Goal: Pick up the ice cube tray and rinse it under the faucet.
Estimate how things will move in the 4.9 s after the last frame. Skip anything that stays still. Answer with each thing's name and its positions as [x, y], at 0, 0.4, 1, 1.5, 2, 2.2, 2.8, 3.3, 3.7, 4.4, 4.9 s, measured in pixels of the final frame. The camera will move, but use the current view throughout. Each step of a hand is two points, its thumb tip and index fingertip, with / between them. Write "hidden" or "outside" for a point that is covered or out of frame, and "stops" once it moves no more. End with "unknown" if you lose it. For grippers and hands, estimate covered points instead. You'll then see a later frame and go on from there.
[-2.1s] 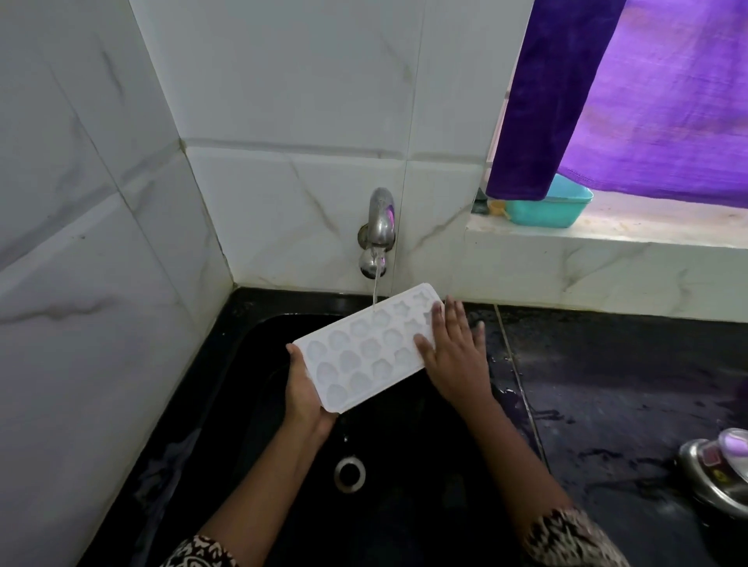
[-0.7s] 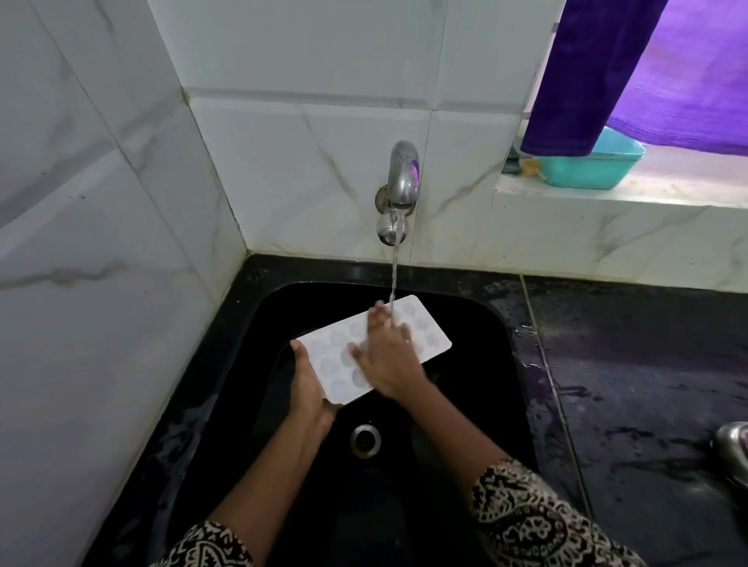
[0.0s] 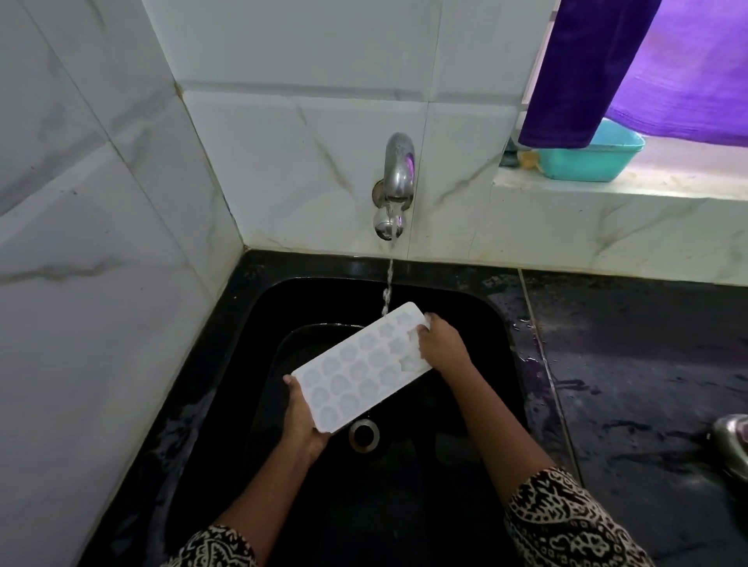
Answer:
white ice cube tray: [363, 367] [396, 345] [428, 345] [329, 328] [405, 339] [427, 331] [327, 343] [426, 323] [351, 326] [312, 336] [354, 363]
left hand: [290, 371]/[328, 377] [329, 367]/[371, 370] [369, 348]/[372, 333] [259, 320]/[261, 304] [348, 381]/[358, 363] [352, 332]/[380, 346] [274, 336]/[262, 307] [373, 342]/[371, 325] [294, 326]/[283, 306] [247, 342]/[237, 325] [293, 362]/[287, 341]
right hand: [421, 325]/[426, 316] [446, 320]/[430, 293] [490, 356]/[506, 330] [387, 360]/[391, 340] [466, 330]/[460, 308] [497, 332]/[486, 309] [399, 354]/[391, 342] [486, 305]/[487, 283] [428, 302]/[428, 297] [403, 215]/[371, 237] [445, 342]/[407, 357]

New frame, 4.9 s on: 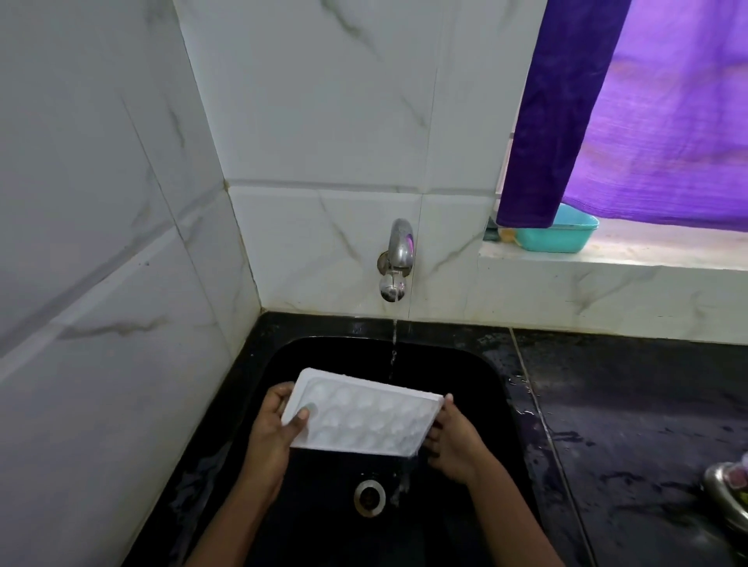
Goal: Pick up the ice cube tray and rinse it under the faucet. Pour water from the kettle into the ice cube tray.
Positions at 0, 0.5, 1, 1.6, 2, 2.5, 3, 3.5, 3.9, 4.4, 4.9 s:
white ice cube tray: [362, 414] [404, 405] [415, 342] [398, 364] [404, 474] [573, 499] outside outside stops
small steel kettle with lid: [729, 492] [729, 492] [729, 492] [729, 492] [729, 492] [729, 492] [729, 492] [729, 492] [743, 482] outside [741, 514]
left hand: [308, 411]/[304, 391] [302, 443]/[305, 357] [329, 333]/[263, 275] [309, 355]/[279, 319] [345, 436]/[322, 401] [477, 474]/[468, 457] outside/[601, 548] outside/[570, 528] outside/[574, 530] outside/[586, 536] outside/[591, 534]
right hand: [445, 394]/[411, 410] [491, 389]/[472, 368] [492, 347]/[537, 286] [469, 368]/[507, 331] [458, 487]/[476, 489] [719, 505]/[682, 490] outside outside outside outside outside

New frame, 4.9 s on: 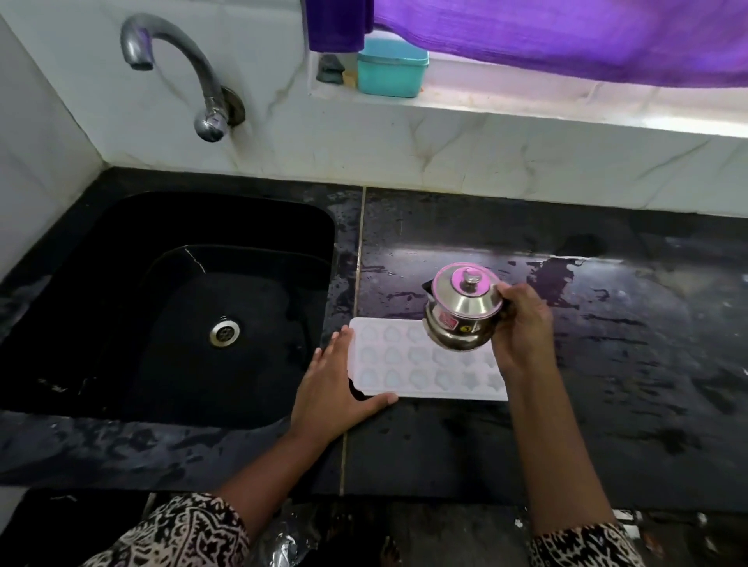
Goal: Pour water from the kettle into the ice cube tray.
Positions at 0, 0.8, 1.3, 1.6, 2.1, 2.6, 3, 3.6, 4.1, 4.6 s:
small steel kettle with lid: [464, 306] [423, 316] [421, 316] [421, 315] [425, 314] [428, 314] [438, 308] [456, 318] [452, 319] [444, 316]
right hand: [495, 287]/[509, 302] [437, 290]/[455, 301] [431, 286]/[443, 296] [427, 285]/[440, 294] [435, 283]/[447, 295] [440, 284]/[452, 295] [461, 285]/[468, 289] [480, 290]/[490, 302] [469, 290]/[487, 302] [457, 284]/[476, 294]

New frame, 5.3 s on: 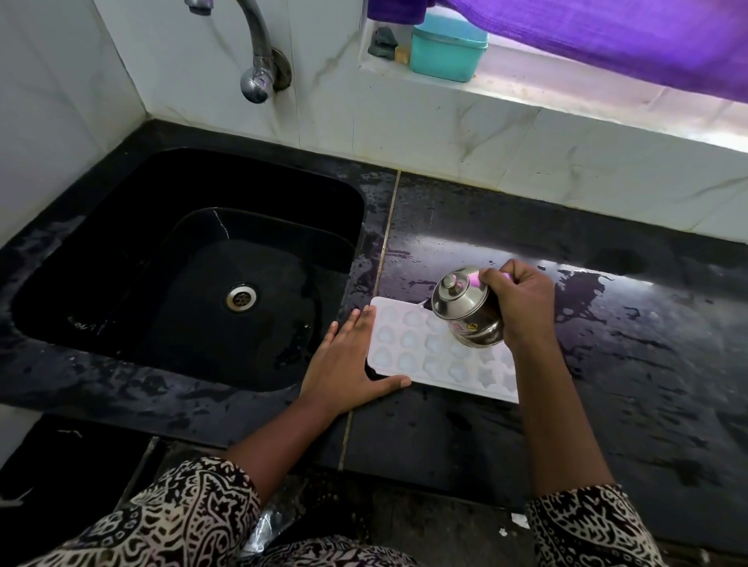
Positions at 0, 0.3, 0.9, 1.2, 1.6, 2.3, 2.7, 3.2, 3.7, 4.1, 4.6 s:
small steel kettle with lid: [469, 305] [469, 305] [473, 307] [479, 305] [495, 307] [501, 313] [502, 314] [503, 314] [509, 309] stops
right hand: [482, 272]/[497, 284] [484, 272]/[500, 283] [490, 273]/[506, 285] [501, 274]/[514, 284] [524, 278]/[532, 287] [526, 282]/[535, 296] [526, 284]/[538, 296] [527, 284]/[536, 294] [539, 285]/[547, 290] [534, 283]/[544, 296] [545, 285]/[551, 291]

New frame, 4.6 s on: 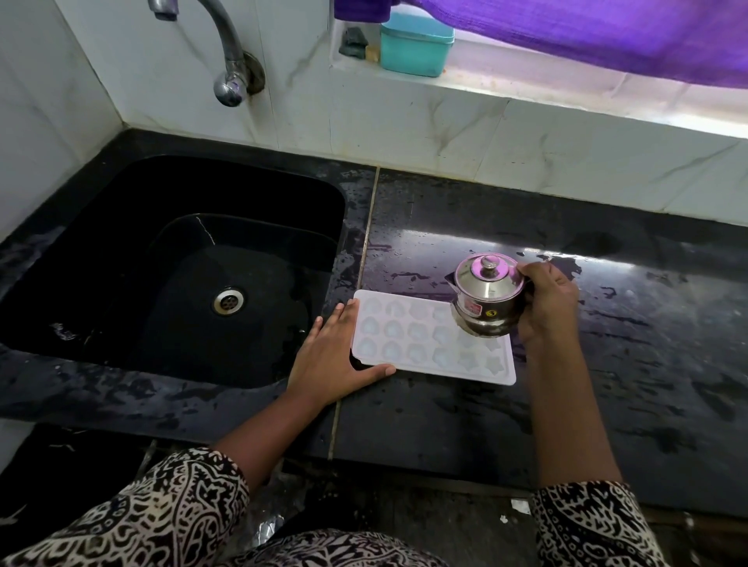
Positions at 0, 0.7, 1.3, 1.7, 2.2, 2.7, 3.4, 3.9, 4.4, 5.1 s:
small steel kettle with lid: [487, 293] [503, 305] [506, 306] [506, 307] [508, 307] [520, 301] [539, 315] stops
right hand: [518, 267]/[523, 272] [526, 275]/[539, 287] [529, 275]/[542, 288] [529, 274]/[542, 286] [533, 273]/[542, 286] [552, 276]/[564, 284] [565, 287]/[579, 300] [562, 288]/[572, 298] [559, 283]/[568, 295] [562, 282]/[578, 296]

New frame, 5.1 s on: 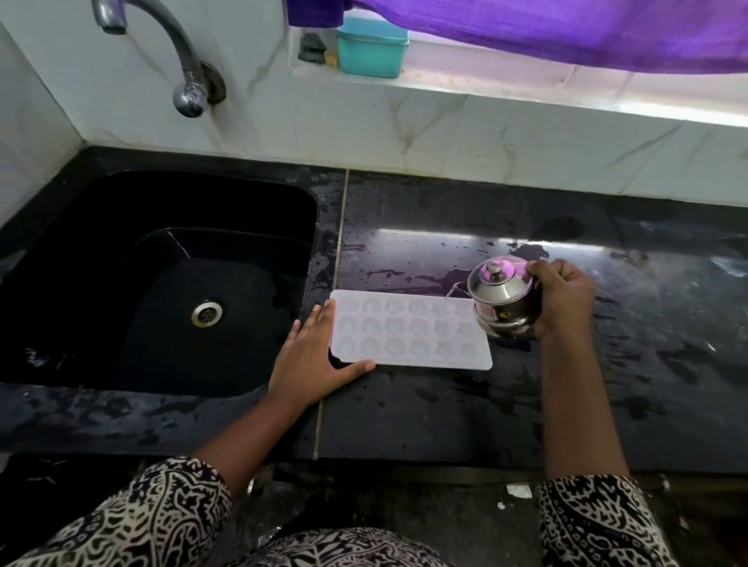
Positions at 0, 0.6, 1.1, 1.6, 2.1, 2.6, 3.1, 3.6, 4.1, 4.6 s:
small steel kettle with lid: [505, 297] [520, 301] [523, 304] [525, 304] [526, 304] [528, 302] [520, 293] [427, 297] [402, 297] [398, 301]
right hand: [526, 266]/[541, 277] [544, 273]/[557, 282] [549, 274]/[561, 287] [551, 274]/[562, 285] [551, 275]/[561, 287] [552, 273]/[564, 289] [550, 264]/[564, 275] [448, 265]/[464, 277] [422, 267]/[433, 279] [416, 270]/[421, 276]

